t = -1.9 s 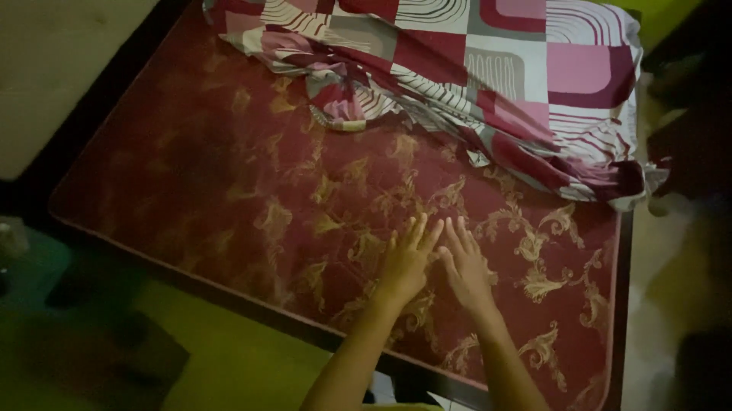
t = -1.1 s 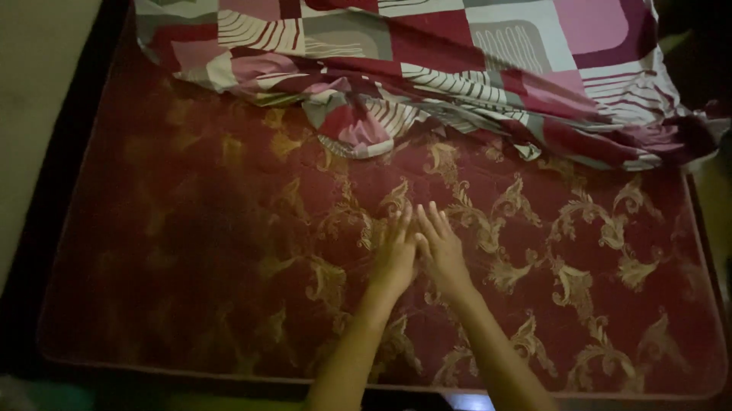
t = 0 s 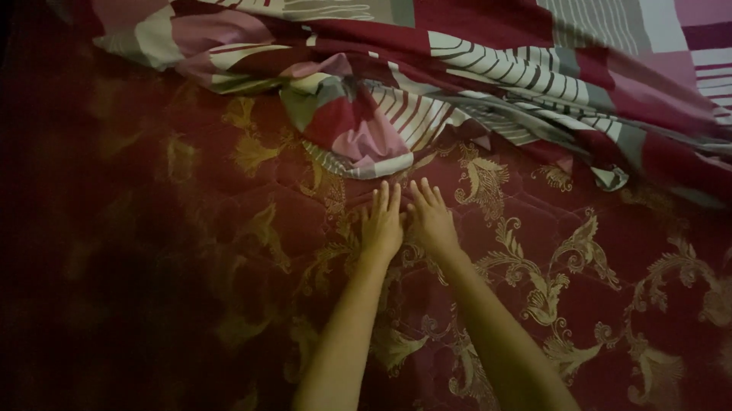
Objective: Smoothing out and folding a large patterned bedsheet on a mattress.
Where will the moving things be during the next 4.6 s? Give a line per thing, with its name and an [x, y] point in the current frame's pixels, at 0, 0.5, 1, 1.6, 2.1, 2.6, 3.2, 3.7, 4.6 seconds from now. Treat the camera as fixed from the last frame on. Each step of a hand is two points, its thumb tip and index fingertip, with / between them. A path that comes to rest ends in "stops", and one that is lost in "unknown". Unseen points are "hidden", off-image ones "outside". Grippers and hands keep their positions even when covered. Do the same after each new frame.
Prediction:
maroon, pink and white patterned bedsheet: [440, 71] [440, 71] [435, 64] [437, 75] [447, 81] [442, 84] [490, 118] [449, 197] [400, 235]
left hand: [403, 216]/[396, 185] [388, 194]/[385, 156] [373, 191]/[378, 183] [365, 195]/[368, 196] [365, 270]/[368, 270] [382, 337]/[383, 345] [382, 382]/[379, 376] outside outside
right hand: [409, 207]/[411, 184] [409, 183]/[404, 152] [413, 200]/[404, 184] [403, 203]/[398, 190] [410, 275]/[397, 257] [408, 340]/[398, 322] [394, 382]/[395, 358] outside outside

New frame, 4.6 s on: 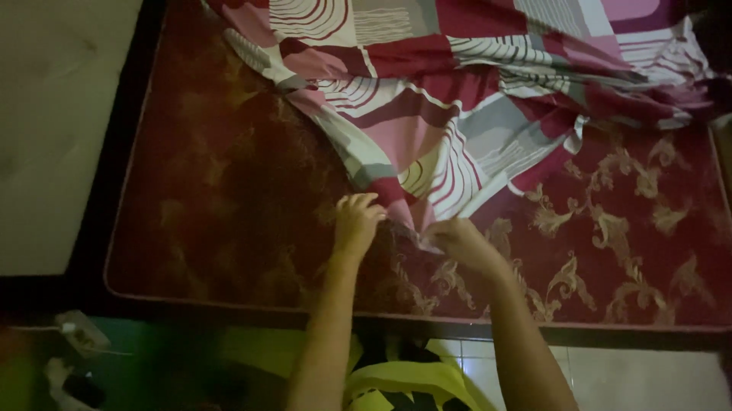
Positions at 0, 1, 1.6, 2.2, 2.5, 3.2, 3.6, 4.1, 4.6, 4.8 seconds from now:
maroon, pink and white patterned bedsheet: [457, 71] [469, 70] [464, 75] [444, 81] [414, 79] [382, 86] [387, 83] [402, 81] [408, 84] [402, 87]
left hand: [385, 216]/[384, 214] [410, 197]/[411, 199] [369, 206]/[375, 204] [364, 204]/[367, 200] [344, 210]/[350, 204] [312, 193]/[307, 193] [316, 194]/[311, 189] [310, 180]/[332, 203] [292, 199]/[292, 202] [286, 195]/[284, 196]
right hand: [430, 247]/[422, 244] [414, 216]/[416, 205] [425, 235]/[422, 232] [406, 216]/[406, 227] [355, 223]/[356, 214] [321, 217]/[321, 215] [336, 203]/[336, 205] [330, 201]/[329, 202] [353, 193]/[358, 189] [317, 215]/[312, 187]

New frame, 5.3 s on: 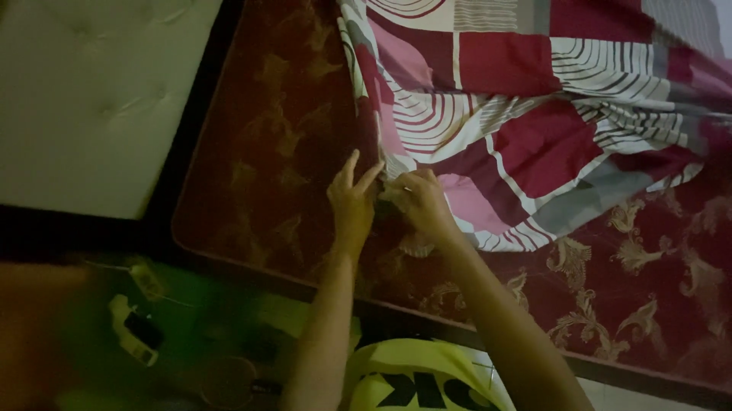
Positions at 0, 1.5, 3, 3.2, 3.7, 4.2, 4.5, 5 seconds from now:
maroon, pink and white patterned bedsheet: [535, 94] [426, 87] [404, 97] [386, 97] [397, 93] [413, 94] [413, 94] [407, 93]
left hand: [372, 183]/[381, 165] [321, 182]/[320, 163] [279, 186]/[284, 182] [270, 179]/[282, 163] [272, 156]/[276, 156] [293, 193]/[287, 158] [291, 183]/[299, 171] [288, 177]/[291, 159]
right hand: [389, 194]/[390, 191] [336, 168]/[332, 169] [285, 197]/[287, 191] [282, 196]/[283, 192] [274, 192]/[296, 168] [297, 171]/[298, 162] [294, 164]/[306, 153] [294, 170]/[292, 162]

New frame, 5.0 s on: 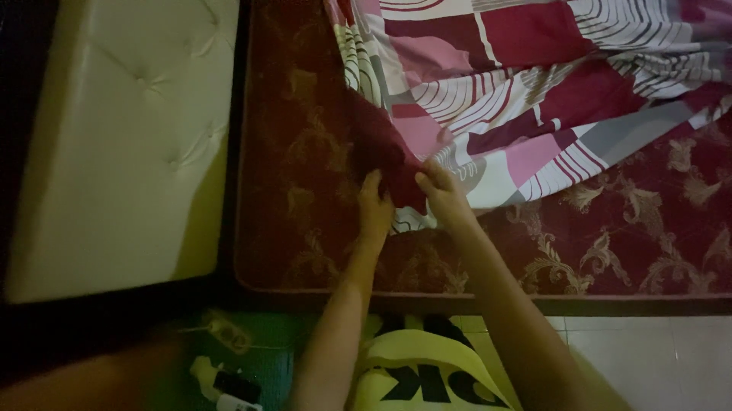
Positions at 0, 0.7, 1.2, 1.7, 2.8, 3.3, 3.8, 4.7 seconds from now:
maroon, pink and white patterned bedsheet: [528, 74] [528, 76] [528, 81] [516, 87] [544, 66] [521, 75] [478, 86] [444, 94]
left hand: [385, 189]/[383, 170] [387, 169]/[383, 187] [339, 180]/[329, 180] [353, 215]/[343, 183] [367, 189]/[365, 197] [305, 202]/[315, 210] [275, 232]/[284, 242] [288, 166]/[292, 167]
right hand: [412, 179]/[407, 171] [386, 202]/[402, 182] [389, 247]/[384, 241] [374, 253]/[372, 246] [415, 242]/[403, 230] [382, 242]/[367, 243] [322, 274]/[322, 271] [339, 272]/[342, 273]

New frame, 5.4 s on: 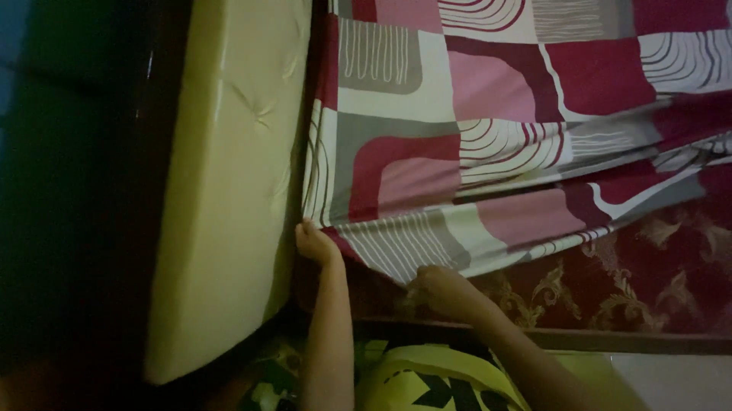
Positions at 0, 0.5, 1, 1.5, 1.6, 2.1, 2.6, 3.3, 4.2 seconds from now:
maroon, pink and white patterned bedsheet: [538, 123] [528, 127] [510, 142] [504, 156] [496, 159] [490, 166] [505, 169] [496, 178] [488, 189]
left hand: [305, 220]/[313, 229] [325, 253]/[324, 247] [379, 298]/[376, 294] [328, 295]/[332, 306] [329, 294]/[333, 305] [353, 284]/[339, 267] [364, 279]/[365, 285] [346, 308]/[340, 311] [352, 318]/[338, 305]
right hand: [421, 295]/[427, 297] [399, 287]/[397, 279] [398, 281]/[393, 279] [399, 288]/[392, 277] [387, 301]/[378, 289] [405, 280]/[394, 272] [418, 296]/[415, 281] [431, 341]/[439, 331] [427, 312]/[424, 303]

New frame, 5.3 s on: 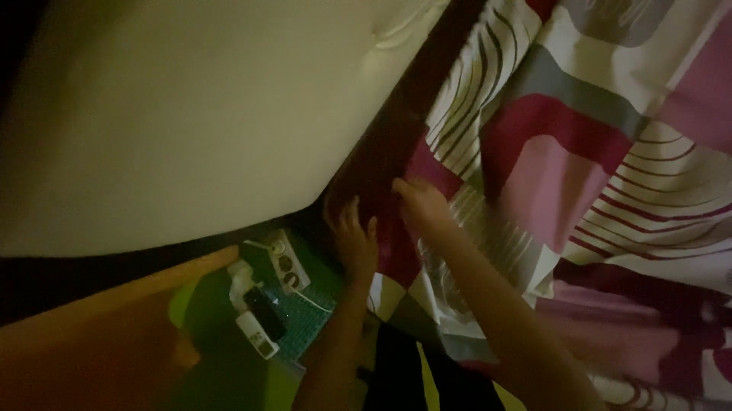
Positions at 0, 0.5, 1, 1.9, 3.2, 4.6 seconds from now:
maroon, pink and white patterned bedsheet: [589, 200] [594, 205] [575, 207] [521, 189] [497, 179] [512, 193]
left hand: [374, 216]/[359, 199] [389, 224]/[378, 213] [367, 223]/[368, 224] [336, 227]/[339, 220] [325, 223]/[314, 230] [354, 222]/[344, 215]
right hand: [411, 201]/[396, 188] [432, 198]/[425, 180] [418, 185]/[415, 195] [376, 195]/[370, 182] [318, 193]/[328, 203] [339, 219]/[333, 198]

